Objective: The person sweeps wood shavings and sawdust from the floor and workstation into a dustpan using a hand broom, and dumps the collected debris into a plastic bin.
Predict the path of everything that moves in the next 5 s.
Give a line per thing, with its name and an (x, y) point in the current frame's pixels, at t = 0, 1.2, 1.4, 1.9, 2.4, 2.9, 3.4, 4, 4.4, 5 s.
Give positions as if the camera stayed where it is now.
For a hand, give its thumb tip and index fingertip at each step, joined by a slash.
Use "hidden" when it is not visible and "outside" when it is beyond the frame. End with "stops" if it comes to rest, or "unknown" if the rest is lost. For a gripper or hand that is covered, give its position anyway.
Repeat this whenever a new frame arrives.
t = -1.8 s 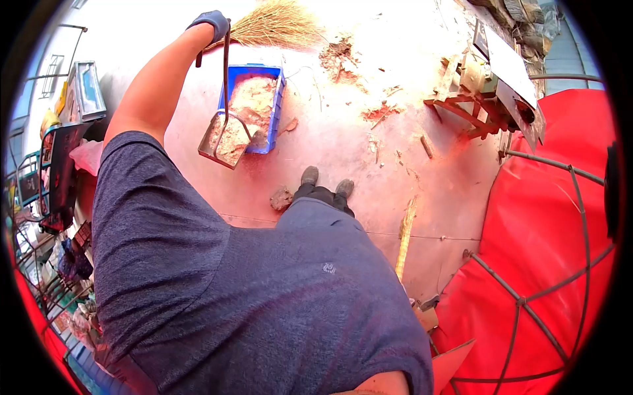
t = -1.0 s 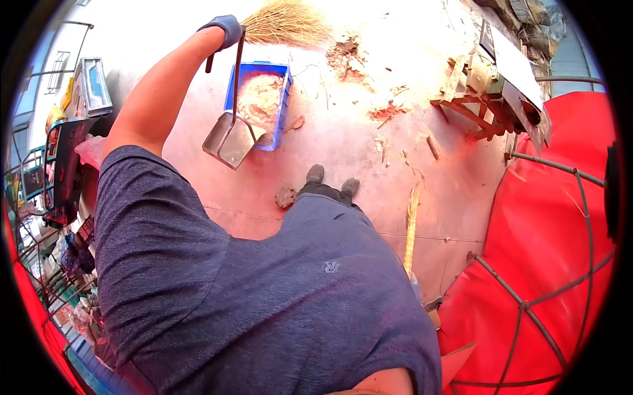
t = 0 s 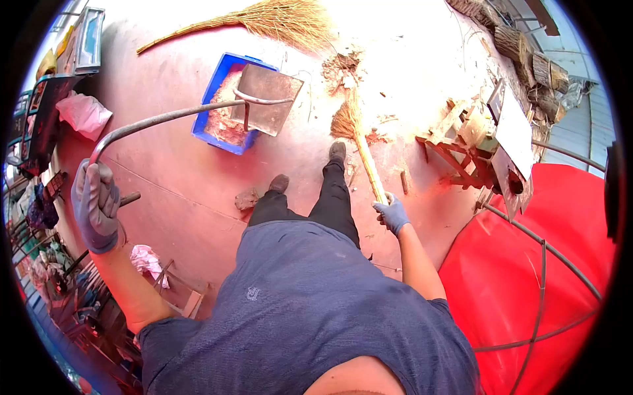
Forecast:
long-handled metal dustpan: (265, 100) (335, 78) (342, 63) (359, 55) (358, 56) (358, 61) (338, 79) (361, 72) (369, 71) (366, 99)
short straw hand broom: (358, 138) (348, 61) (373, 82) (378, 28) (400, 45) (402, 81) (429, 81) (439, 89) (409, 108) (400, 218)
left hand: (89, 167)/(101, 179) (286, 126)/(283, 132) (301, 101)/(300, 106) (320, 61)/(318, 69) (313, 60)/(310, 69) (309, 54)/(306, 65) (267, 68)/(261, 81) (316, 53)/(309, 64) (319, 53)/(317, 63) (319, 51)/(317, 59)
right hand: (374, 203)/(381, 194) (368, 88)/(369, 94) (390, 114)/(390, 116) (380, 48)/(378, 53) (402, 79)/(403, 80) (405, 111)/(407, 111) (418, 100)/(414, 102) (428, 102)/(423, 104) (407, 144)/(400, 146) (375, 232)/(375, 235)

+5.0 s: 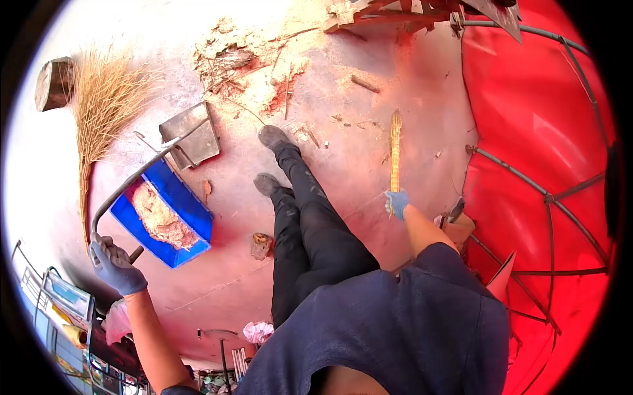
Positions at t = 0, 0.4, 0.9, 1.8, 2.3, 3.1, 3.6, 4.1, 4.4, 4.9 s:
long-handled metal dustpan: (190, 136) (208, 145) (198, 156) (147, 112) (150, 73) (138, 100) (147, 122) (156, 115) (155, 143) (184, 303)
short straw hand broom: (396, 148) (313, 123) (317, 129) (276, 6) (234, 67) (197, 40) (242, 55) (257, 72) (226, 119) (204, 207)
left hand: (92, 241)/(103, 238) (94, 238)/(106, 236) (120, 255)/(131, 265) (111, 146)/(119, 163) (138, 122)/(143, 132) (123, 150)/(132, 157) (141, 199)/(152, 215) (148, 181)/(144, 201) (152, 196)/(153, 214) (195, 358)/(202, 359)
right hand: (383, 191)/(386, 193) (296, 170)/(301, 167) (289, 143)/(293, 147) (318, 59)/(322, 36) (268, 101)/(279, 103) (237, 60)/(232, 52) (338, 48)/(305, 35) (272, 125)/(264, 115) (259, 162)/(255, 148) (287, 231)/(270, 201)

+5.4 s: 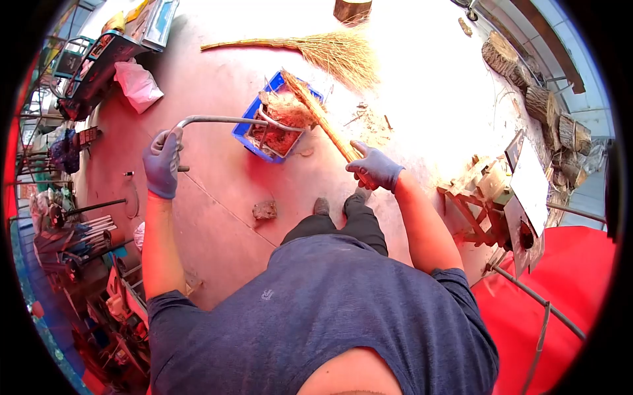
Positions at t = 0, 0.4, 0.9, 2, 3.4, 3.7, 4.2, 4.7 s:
long-handled metal dustpan: (278, 126) (257, 120) (281, 105) (254, 112) (229, 191) (230, 210) (227, 217) (233, 203)
short straw hand broom: (321, 118) (369, 134) (429, 220) (438, 205) (294, 116) (278, 108) (264, 121) (275, 118)
left hand: (173, 129)/(175, 141) (274, 87)/(262, 92) (353, 69)/(337, 66) (337, 48)/(321, 45) (155, 245)/(161, 248) (186, 281)/(191, 284) (196, 287)/(202, 288) (197, 274)/(203, 278)
right hand: (351, 170)/(352, 145) (402, 220)/(407, 190) (417, 276)/(429, 262) (439, 253)/(447, 240) (340, 131)/(343, 135) (303, 120)/(308, 123) (291, 130)/(296, 134) (317, 129)/(322, 134)

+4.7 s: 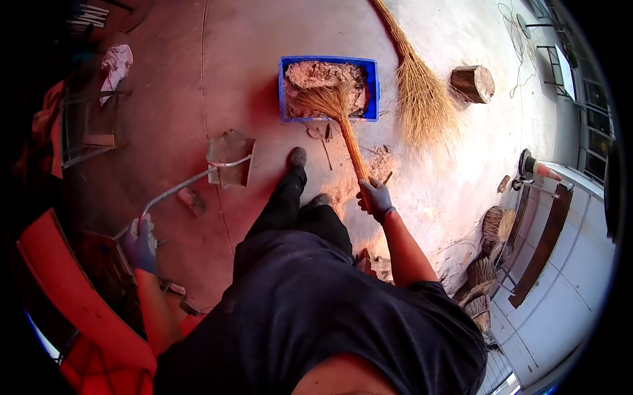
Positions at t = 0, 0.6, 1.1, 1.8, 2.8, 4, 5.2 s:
long-handled metal dustpan: (230, 161) (242, 166) (253, 181) (278, 163) stops
short straw hand broom: (343, 122) (362, 196) (346, 174) (363, 191) (393, 200) (362, 207) (360, 204)
left hand: (143, 215)/(147, 223) (189, 249)/(192, 256) (213, 236)/(215, 245) (257, 217)/(255, 224) (259, 203)/(258, 211) (338, 238)/(335, 233) (339, 229)/(336, 224)
right hand: (362, 180)/(360, 182) (359, 243)/(359, 247) (351, 210)/(354, 209) (354, 231)/(357, 229) (374, 223)/(370, 224) (336, 252)/(339, 242) (326, 265)/(328, 268)

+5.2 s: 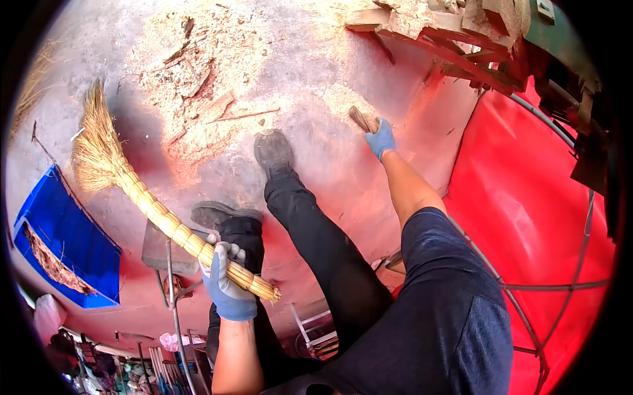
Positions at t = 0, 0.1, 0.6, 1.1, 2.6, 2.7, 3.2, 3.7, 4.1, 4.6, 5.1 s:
short straw hand broom: (129, 182) (137, 176) (144, 207) (172, 245) (189, 228) (182, 210) (218, 204) (229, 133) (202, 183) (173, 204) (72, 251)
short brown wood block: (361, 120) (359, 117) (338, 131) (131, 281) hidden hidden hidden hidden (137, 267) stops
thin dark wood stick: (384, 47) (384, 47) (384, 47) (384, 47) (386, 57) (408, 76) (422, 87) (436, 98) (397, 110) hidden hidden
flat light wood slat: hidden hidden hidden hidden hidden hidden (429, 66) (409, 89) (355, 80) (120, 234) (129, 233)
left hand: (219, 247)/(211, 238) (221, 245)/(213, 235) (234, 263)/(226, 253) (268, 296)/(261, 281) (270, 295)/(265, 257) (267, 289)/(262, 250) (275, 255)/(256, 226) (301, 250)/(288, 219) (288, 257)/(277, 243) (274, 264)/(264, 249) (252, 271)/(255, 253)
right hand: (370, 130)/(379, 122) (360, 126)/(370, 117) (328, 139)/(334, 126) (130, 328)/(127, 304) (387, 76)/(393, 70) (406, 85)/(407, 84) (425, 75)/(428, 76) (426, 107)/(424, 111) (385, 141)/(380, 139) (261, 278)/(254, 245) (174, 307)/(180, 286)

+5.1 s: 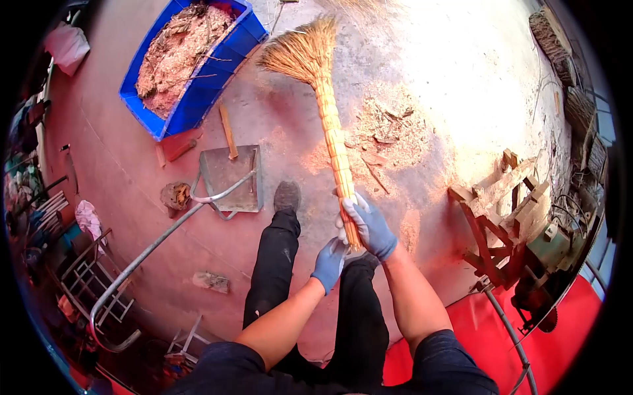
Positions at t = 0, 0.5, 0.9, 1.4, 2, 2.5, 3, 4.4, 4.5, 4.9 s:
short straw hand broom: (325, 97) (362, 123) (495, 130) (496, 182) (486, 178) (482, 168) (416, 175) (449, 279) (445, 276) (457, 254)
left hand: (343, 243)/(349, 237) (363, 265)/(367, 259) (350, 253)/(351, 248) (367, 256)/(367, 252) (365, 258)/(365, 255) (365, 259)/(366, 256) (356, 258)/(358, 254) (359, 286)/(360, 284) stops
right hand: (346, 200)/(337, 199) (382, 219)/(377, 212) (479, 148)/(470, 144) (469, 206)/(463, 201) (456, 225)/(447, 217) (449, 231)/(441, 222) (394, 247)/(386, 243) (419, 288)/(423, 287) (411, 302)/(419, 297) (425, 300)/(441, 292)

